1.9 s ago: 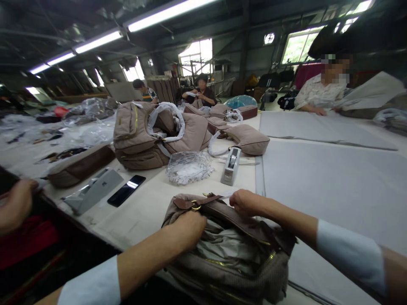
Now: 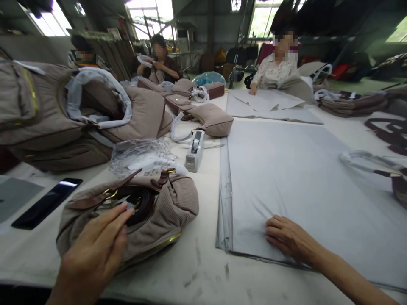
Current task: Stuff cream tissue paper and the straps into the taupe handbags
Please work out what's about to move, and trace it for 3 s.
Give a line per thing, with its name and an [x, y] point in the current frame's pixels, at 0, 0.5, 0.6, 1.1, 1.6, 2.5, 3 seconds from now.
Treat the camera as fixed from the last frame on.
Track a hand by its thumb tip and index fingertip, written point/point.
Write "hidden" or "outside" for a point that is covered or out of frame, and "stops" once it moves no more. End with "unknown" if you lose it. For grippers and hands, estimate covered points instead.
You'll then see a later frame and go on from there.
sheet of tissue paper: [299, 186] [297, 180] [297, 179] [308, 184] [306, 183] [302, 182] [302, 182]
left hand: [129, 233]/[137, 212] [294, 266]/[271, 226] [295, 264]/[274, 225] [258, 204]/[258, 206] [253, 203]/[251, 211] [243, 198]/[242, 206] [247, 205]/[240, 211]
right hand: [267, 235]/[272, 241] [270, 220]/[271, 228] [264, 216]/[270, 222] [274, 204]/[273, 215] [260, 213]/[257, 223] [244, 215]/[250, 224] [244, 218]/[255, 227]

